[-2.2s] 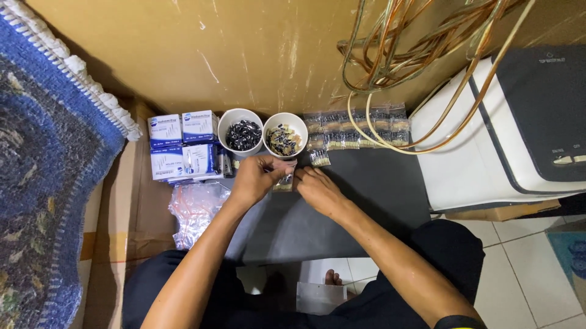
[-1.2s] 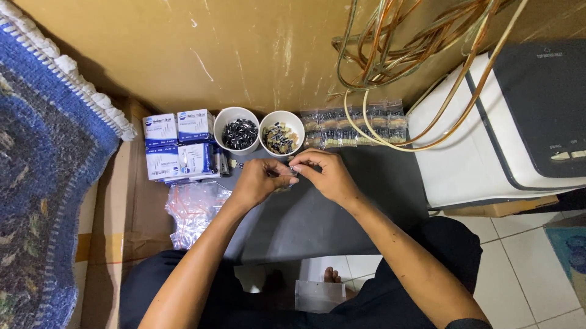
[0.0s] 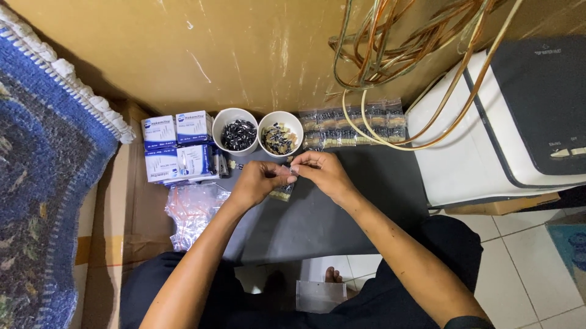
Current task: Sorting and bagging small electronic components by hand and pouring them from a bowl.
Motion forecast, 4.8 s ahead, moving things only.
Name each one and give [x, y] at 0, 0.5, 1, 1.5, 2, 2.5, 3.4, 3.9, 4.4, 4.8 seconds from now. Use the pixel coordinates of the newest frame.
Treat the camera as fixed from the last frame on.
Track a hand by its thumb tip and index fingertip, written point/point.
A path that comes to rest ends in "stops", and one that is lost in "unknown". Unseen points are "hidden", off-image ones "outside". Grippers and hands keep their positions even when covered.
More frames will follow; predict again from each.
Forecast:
small clear zip bag of components: [284, 186] [279, 184] [276, 181] [278, 185] [285, 179] [285, 178] [275, 183] [271, 174] [274, 177] [268, 164]
left hand: [298, 181]/[294, 175] [290, 178]/[287, 174] [281, 176]/[283, 172] [290, 179]/[287, 174] [295, 185]/[289, 179] [297, 186]/[291, 177] [287, 179]/[284, 174] [278, 166]/[279, 163] [280, 169]/[280, 165] [276, 158]/[271, 155]
right hand: [294, 168]/[290, 163] [290, 169]/[284, 171] [296, 182]/[286, 176] [297, 159]/[294, 154] [297, 162]/[295, 155] [292, 167]/[288, 161] [291, 174]/[277, 170] [284, 197]/[274, 189] [287, 197]/[284, 192] [298, 169]/[287, 159]

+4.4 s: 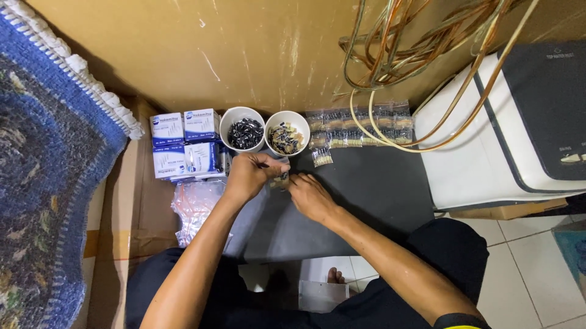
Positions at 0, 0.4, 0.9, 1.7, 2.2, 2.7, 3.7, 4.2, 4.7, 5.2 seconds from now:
small clear zip bag of components: [280, 175] [275, 163] [286, 177] [292, 180] [299, 190] [295, 193] [295, 177] stops
left hand: [287, 168]/[286, 164] [283, 157]/[278, 154] [295, 180]/[290, 176] [301, 187]/[299, 182] [302, 175]/[303, 184] [296, 172]/[297, 182] [301, 167]/[299, 171] [298, 171]/[300, 171] [296, 174]/[298, 171] [306, 188]/[300, 178]
right hand: [292, 196]/[289, 191] [305, 169]/[293, 158] [309, 158]/[306, 150] [296, 171]/[291, 164] [298, 174]/[294, 167] [297, 177]/[293, 170] [302, 170]/[299, 165] [302, 173]/[299, 161] [305, 172]/[304, 150] [301, 172]/[302, 154]

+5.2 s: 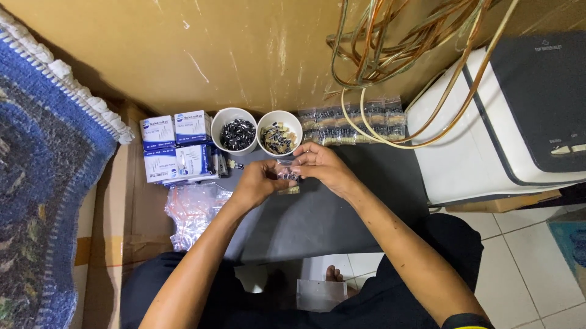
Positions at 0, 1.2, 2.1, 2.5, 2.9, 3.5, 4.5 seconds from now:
left hand: [300, 187]/[294, 178] [289, 174]/[288, 168] [289, 170]/[287, 167] [291, 169]/[289, 162] [292, 166]/[290, 165] [290, 163]/[289, 166] [291, 164]/[289, 171]
right hand: [294, 171]/[294, 153] [294, 176]/[292, 168] [298, 168]/[299, 161] [298, 170]/[298, 161] [296, 163]/[293, 160] stops

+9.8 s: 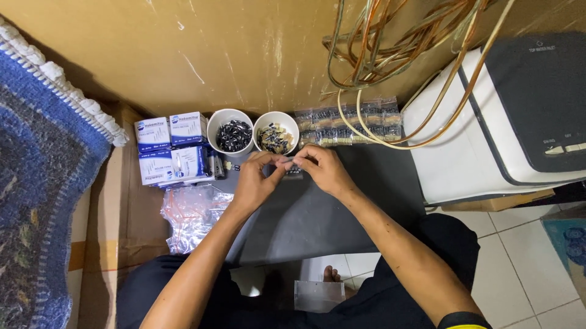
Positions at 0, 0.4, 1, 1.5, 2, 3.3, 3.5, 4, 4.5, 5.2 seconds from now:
small clear zip bag of components: [291, 168] [290, 169] [291, 170] [332, 147] [333, 152] hidden hidden hidden hidden hidden
white paper cup of tan and black components: [276, 133] [276, 133] [276, 133] [276, 133] [276, 133] [277, 147] [272, 152] [278, 152] stops
left hand: [290, 165]/[287, 162] [286, 161]/[283, 163] [289, 163]/[286, 167] [286, 161]/[288, 159] [283, 182]/[279, 177] [272, 160]/[248, 144] [257, 159]/[248, 146] [265, 170]/[253, 155] [266, 209]/[265, 185] [265, 208]/[255, 197]
right hand: [295, 160]/[293, 161] [296, 157]/[294, 158] [292, 163]/[290, 156] [334, 152]/[333, 138] [328, 152]/[333, 133] [299, 160]/[293, 156] [297, 166]/[291, 160] [293, 169]/[296, 130] [290, 176]/[285, 142] [291, 174]/[287, 140]

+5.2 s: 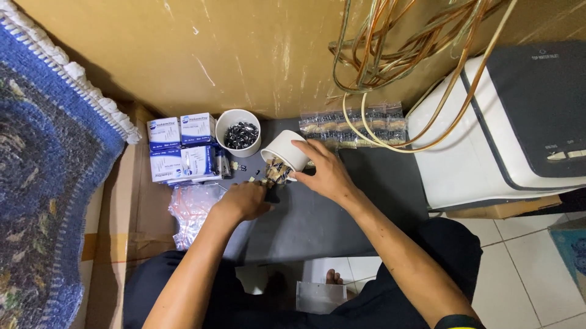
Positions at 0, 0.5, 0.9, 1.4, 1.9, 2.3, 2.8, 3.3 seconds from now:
white paper cup of tan and black components: [287, 154] [289, 152] [291, 150] [296, 137] [289, 139] [281, 131] stops
left hand: [269, 207]/[260, 197] [265, 200]/[257, 191] [266, 201]/[256, 185] [266, 201]/[258, 182] [280, 192]/[269, 150] [288, 196]/[273, 156] [301, 213]/[296, 181] [277, 195]/[271, 166]
right hand: [295, 174]/[292, 141] [297, 172]/[295, 141] [301, 165]/[306, 134] [314, 134]/[315, 135] [306, 142]/[312, 141] [290, 164]/[303, 140] [300, 170]/[302, 148] [289, 189]/[284, 177]

